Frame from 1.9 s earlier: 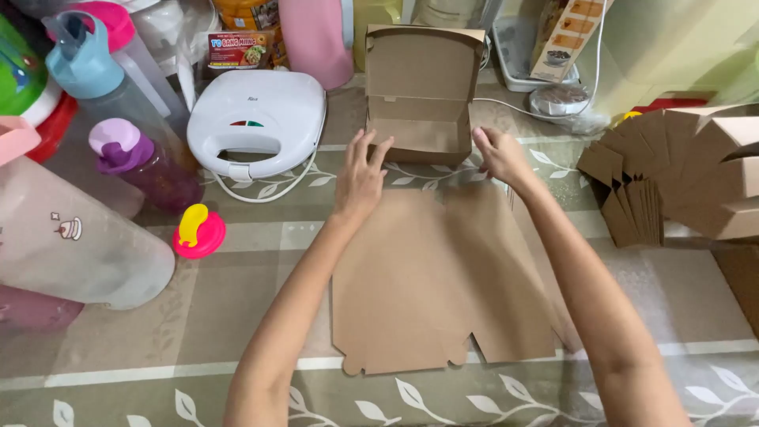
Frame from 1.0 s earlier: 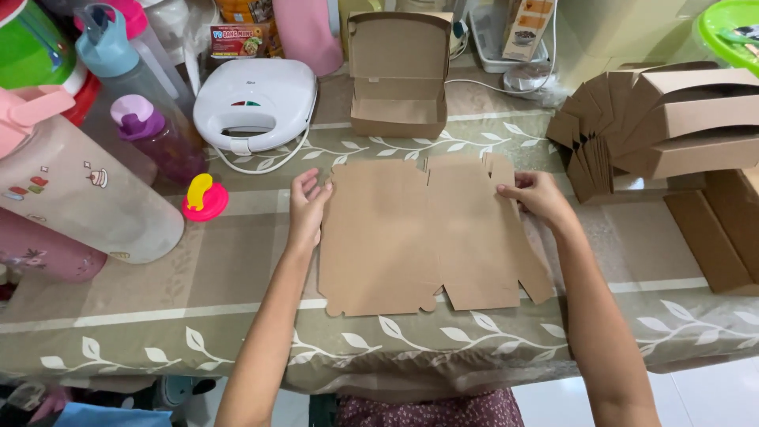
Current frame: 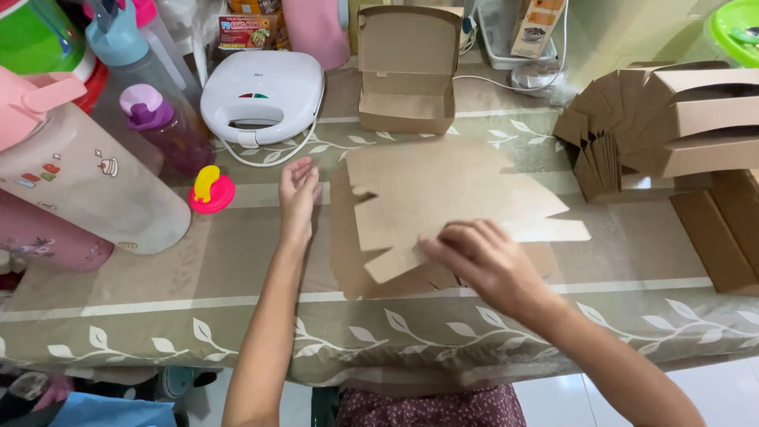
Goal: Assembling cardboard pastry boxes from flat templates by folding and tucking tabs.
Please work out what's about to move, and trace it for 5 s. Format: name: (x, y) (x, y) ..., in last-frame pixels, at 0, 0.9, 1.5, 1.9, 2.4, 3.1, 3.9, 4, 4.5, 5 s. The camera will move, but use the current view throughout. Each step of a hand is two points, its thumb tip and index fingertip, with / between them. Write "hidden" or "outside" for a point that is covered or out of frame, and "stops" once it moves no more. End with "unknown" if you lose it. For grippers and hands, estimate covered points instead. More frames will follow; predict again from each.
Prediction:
brown cardboard pastry box template: (451, 204) (423, 190) (426, 193) (430, 203) (433, 201) (421, 205) (424, 205) (427, 191) (422, 179) (419, 190)
left hand: (315, 169)/(307, 161) (401, 262)/(404, 262) (386, 260)/(395, 255) (381, 285)/(378, 211) (372, 204)/(355, 193) (413, 245)/(417, 242) (365, 272)/(338, 206) (364, 262)/(350, 213) (367, 216)/(355, 196) (385, 220)/(374, 191)
right hand: (437, 255)/(422, 247) (422, 257)/(430, 224) (488, 250)/(491, 212) (515, 245)/(519, 242) (507, 171)/(517, 155) (430, 242)/(447, 167) (502, 208)/(512, 194) (510, 200)/(518, 187) (472, 218)/(490, 173) (459, 214)/(492, 159)

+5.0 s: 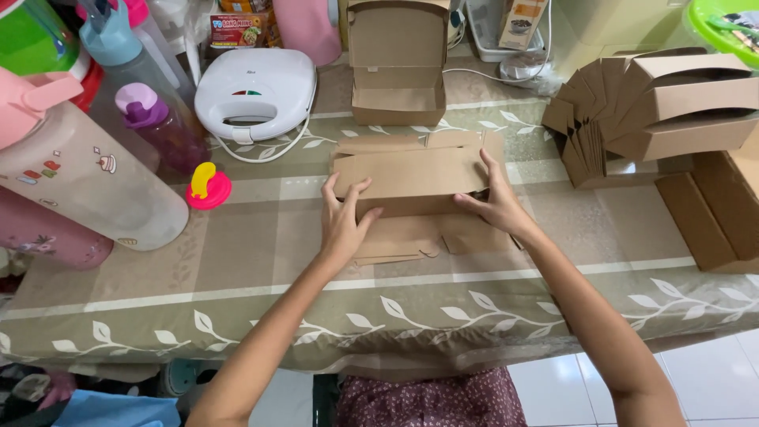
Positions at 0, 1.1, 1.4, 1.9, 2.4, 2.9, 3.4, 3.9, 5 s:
brown cardboard pastry box template: (412, 178) (404, 178) (405, 180) (414, 151) (420, 191) (412, 180) (409, 176) (409, 176) (421, 127)
left hand: (380, 208)/(368, 181) (376, 222)/(374, 224) (334, 218)/(322, 194) (359, 204)/(346, 163) (356, 219)/(347, 229) (368, 195)/(334, 161) (399, 236)/(406, 230) (384, 230)/(395, 237) (368, 151)/(326, 130)
right hand: (451, 201)/(482, 147) (472, 210)/(461, 215) (467, 217)/(474, 187) (498, 154)/(500, 141) (468, 208)/(464, 199) (455, 200)/(490, 149) (434, 225)/(424, 231) (468, 223)/(465, 232) (517, 117)/(521, 108)

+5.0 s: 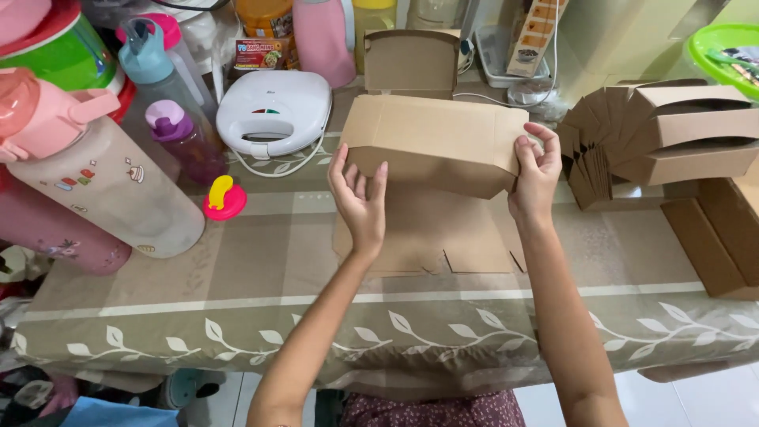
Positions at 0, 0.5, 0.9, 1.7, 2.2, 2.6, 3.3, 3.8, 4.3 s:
brown cardboard pastry box template: (433, 145) (437, 150) (440, 152) (436, 142) (431, 148) (434, 150) (430, 168) (425, 178) (440, 164)
left hand: (383, 166)/(344, 146) (392, 181)/(379, 171) (392, 182)/(391, 177) (378, 180)/(373, 181) (376, 178)/(371, 177) (380, 179)/(375, 178) (347, 166)/(355, 156) (378, 184)/(357, 152) (386, 181)/(371, 162)
right hand: (525, 138)/(529, 129) (529, 147)/(534, 141) (528, 145)/(534, 140) (522, 164)/(553, 155) (486, 159)/(490, 150) (490, 162)/(486, 165) (514, 177)/(517, 142) (466, 178)/(465, 155) (492, 158)/(501, 149)

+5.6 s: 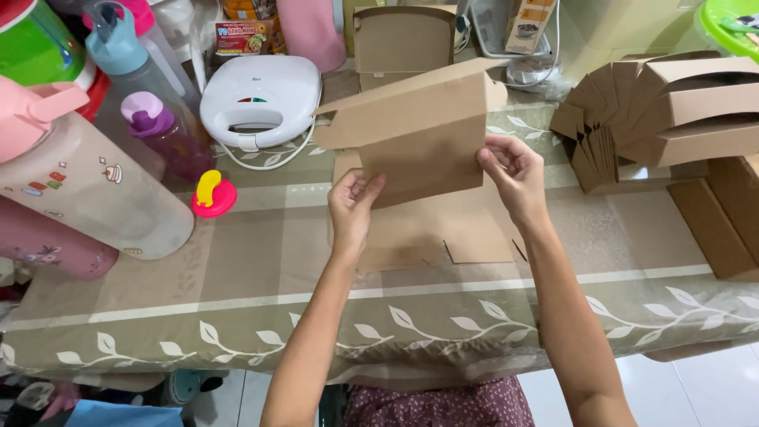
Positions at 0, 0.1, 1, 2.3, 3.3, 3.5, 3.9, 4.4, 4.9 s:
brown cardboard pastry box template: (417, 136) (424, 140) (426, 119) (444, 126) (440, 142) (430, 145) (429, 162) (429, 139) (431, 150)
left hand: (381, 178)/(377, 178) (384, 179)/(379, 178) (377, 178)/(380, 182) (393, 188)/(403, 191) (388, 177)/(354, 146) (374, 177)/(377, 163) (360, 178)/(370, 171) (367, 173)/(372, 170) (369, 174)/(376, 173)
right hand: (479, 153)/(481, 146) (488, 149)/(490, 141) (498, 144)/(499, 134) (519, 135)/(535, 113) (501, 144)/(499, 145) (486, 145)/(482, 145) (497, 148)/(495, 156) (487, 156)/(493, 148) (535, 135)/(532, 110)

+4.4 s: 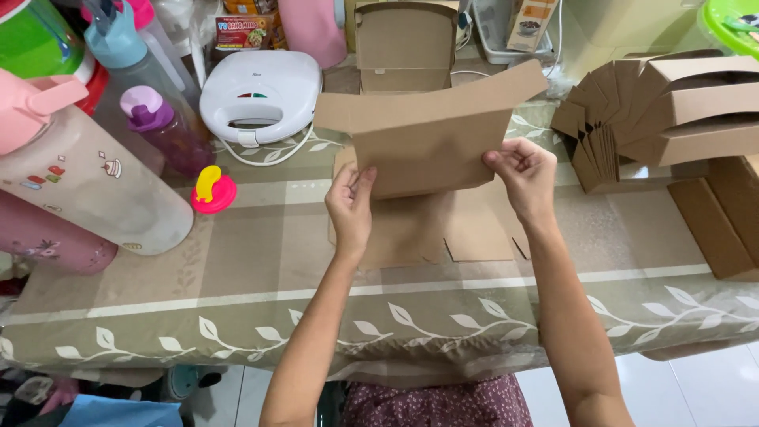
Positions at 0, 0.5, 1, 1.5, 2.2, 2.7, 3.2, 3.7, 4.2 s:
brown cardboard pastry box template: (429, 136) (432, 147) (440, 152) (432, 159) (422, 165) (432, 170) (445, 150) (439, 147) (396, 158)
left hand: (367, 169)/(372, 167) (369, 171)/(376, 169) (382, 171)/(337, 145) (381, 149)/(353, 124) (441, 164)/(445, 158) (412, 218)/(400, 177) (436, 182)/(430, 144) (422, 178)/(421, 164) (418, 174)/(416, 169)
right hand: (487, 154)/(493, 146) (537, 133)/(533, 108) (519, 129)/(500, 150) (509, 140)/(490, 145) (450, 178)/(465, 141) (518, 143)/(531, 144) (482, 156)/(500, 145) (444, 168)/(466, 143) (445, 181)/(428, 174)

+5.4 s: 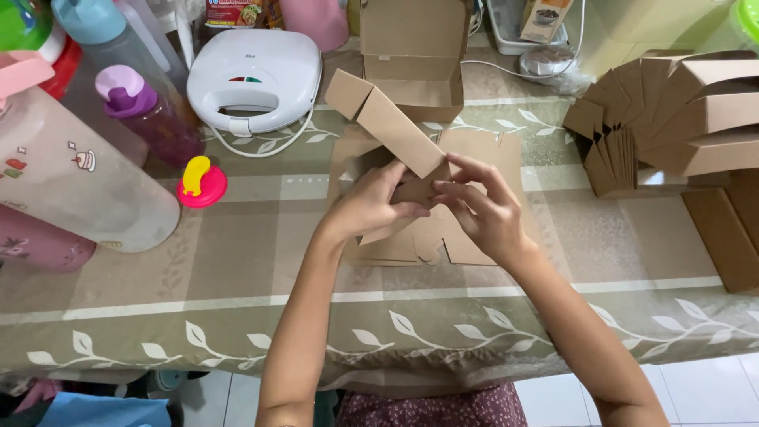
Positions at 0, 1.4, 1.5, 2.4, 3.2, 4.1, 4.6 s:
brown cardboard pastry box template: (397, 154) (379, 154) (379, 154) (384, 143) (404, 151) (452, 163) (411, 164)
left hand: (434, 213)/(429, 172) (414, 157)/(405, 145) (417, 158)/(410, 146) (433, 168)/(434, 163) (449, 170)/(450, 146) (461, 231)/(454, 225) (445, 176)/(438, 160)
right hand: (439, 187)/(437, 183) (431, 201)/(434, 176) (439, 190)/(448, 173) (452, 177)/(468, 180) (432, 190)/(438, 144) (561, 123)/(526, 132) (482, 154)/(472, 165)

